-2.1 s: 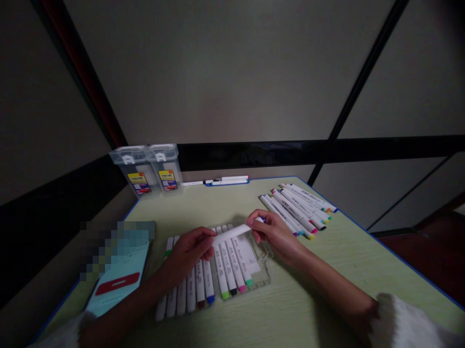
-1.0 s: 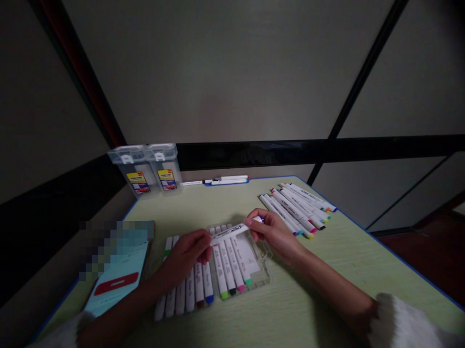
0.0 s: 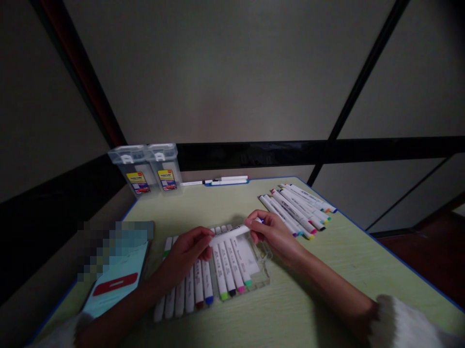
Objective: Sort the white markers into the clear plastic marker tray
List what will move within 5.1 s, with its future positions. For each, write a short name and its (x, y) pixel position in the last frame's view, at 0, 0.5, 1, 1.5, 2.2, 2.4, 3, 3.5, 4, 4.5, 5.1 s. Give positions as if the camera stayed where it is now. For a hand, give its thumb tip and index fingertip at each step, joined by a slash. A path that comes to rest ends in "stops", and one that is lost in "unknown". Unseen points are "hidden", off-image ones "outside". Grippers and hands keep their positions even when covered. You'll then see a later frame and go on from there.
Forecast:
white marker with blue cap: (232, 234) (232, 234) (233, 234) (232, 234) (233, 233) (233, 233) (229, 232) (228, 239) (228, 242) (242, 252) (244, 254)
left hand: (213, 238)/(215, 242) (215, 244)/(215, 245) (214, 242)/(213, 249) (214, 242)/(213, 250) (214, 241)/(216, 241) (213, 239)/(215, 240) (207, 232)/(206, 229) (211, 237)/(208, 227) (211, 236)/(205, 221) (211, 236)/(205, 221) (212, 239)/(209, 226)
right hand: (244, 220)/(250, 229) (244, 218)/(250, 229) (244, 218)/(250, 229) (244, 218)/(250, 228) (244, 219)/(248, 227) (243, 222)/(247, 227) (241, 232)/(243, 234) (234, 244)/(240, 247) (234, 250)/(247, 254) (242, 252)/(243, 243) (241, 250)/(257, 260)

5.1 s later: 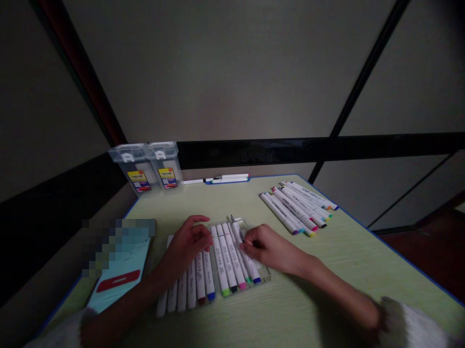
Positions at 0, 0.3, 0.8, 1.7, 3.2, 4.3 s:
left hand: (214, 236)/(210, 223) (213, 237)/(211, 224) (214, 237)/(211, 225) (213, 238)/(211, 226) (214, 237)/(213, 231) (212, 237)/(213, 233)
right hand: (242, 247)/(258, 257) (244, 247)/(259, 256) (244, 247)/(258, 254) (242, 245)/(253, 255) (306, 196)/(307, 196) (303, 194)/(301, 195)

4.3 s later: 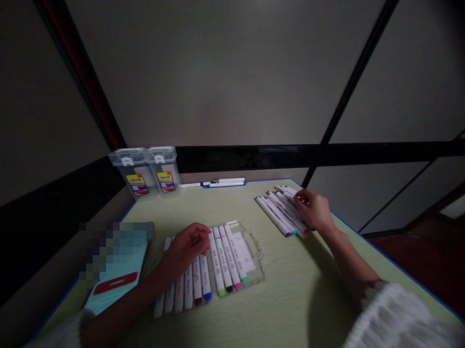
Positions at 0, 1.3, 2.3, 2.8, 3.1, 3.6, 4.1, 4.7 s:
white marker with grey tip: (228, 180) (228, 180) (225, 182) (225, 182) (224, 185) (224, 191) (221, 199) (208, 207)
white marker with green ends: (227, 184) (227, 184) (227, 184) (227, 184) (219, 185) (221, 186) (216, 197) (219, 214)
left hand: (209, 240)/(210, 236) (208, 242)/(210, 240) (209, 242)/(209, 243) stops
right hand: (296, 198)/(294, 199) (228, 185)/(230, 180) (227, 186)/(230, 184) (225, 186)/(229, 184) (224, 187)/(228, 185) (224, 191)/(228, 185) (220, 201)/(221, 191) (193, 194)/(196, 185)

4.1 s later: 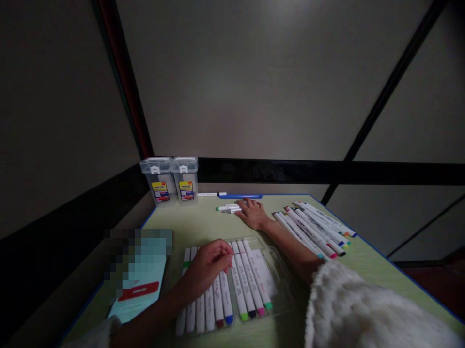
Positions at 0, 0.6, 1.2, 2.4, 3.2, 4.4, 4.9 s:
white marker with grey tip: (239, 211) (226, 218) (226, 218) (240, 233) (265, 230) (259, 253) (258, 250)
white marker with green ends: (235, 208) (238, 225) stops
white marker with black band: (212, 194) (210, 196) (216, 201) (235, 219) stops
left hand: (231, 257)/(232, 258) (229, 261)/(231, 260) (230, 261)/(232, 262) (233, 261)/(234, 262) (231, 251)/(228, 245) (234, 250)/(233, 263) (233, 249)/(231, 260)
right hand: (236, 212)/(237, 201) (210, 203)/(212, 194) (217, 208)/(218, 200) (252, 236)/(251, 235) (275, 234)/(274, 239) (277, 235)/(273, 252) (277, 233)/(274, 246)

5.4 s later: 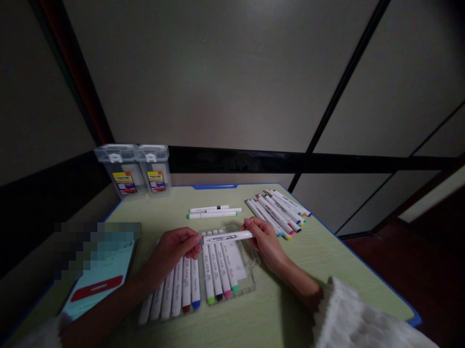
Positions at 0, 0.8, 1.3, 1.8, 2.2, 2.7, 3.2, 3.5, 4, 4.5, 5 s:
left hand: (202, 236)/(200, 248) (203, 237)/(201, 248) (203, 236)/(201, 248) (203, 238)/(203, 245) (203, 237)/(202, 245) (202, 238)/(202, 243) (202, 238)/(202, 240) (203, 241)/(204, 238) (203, 242)/(206, 239) stops

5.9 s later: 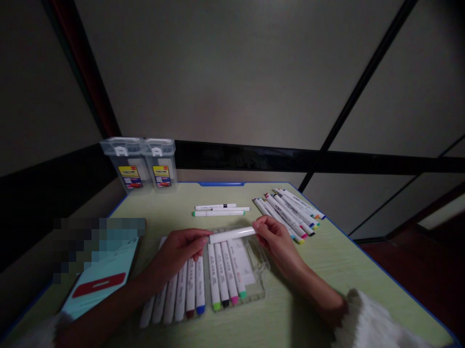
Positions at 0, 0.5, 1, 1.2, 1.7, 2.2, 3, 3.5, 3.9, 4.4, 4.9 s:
left hand: (208, 239)/(215, 240) (207, 240)/(214, 240) (209, 242)/(215, 238) (210, 244)/(215, 239) (210, 245)/(213, 240) (211, 249)/(214, 240) (211, 246)/(213, 240) (210, 245)/(214, 241) (210, 244)/(214, 242) (209, 242)/(212, 244) (209, 239)/(208, 252)

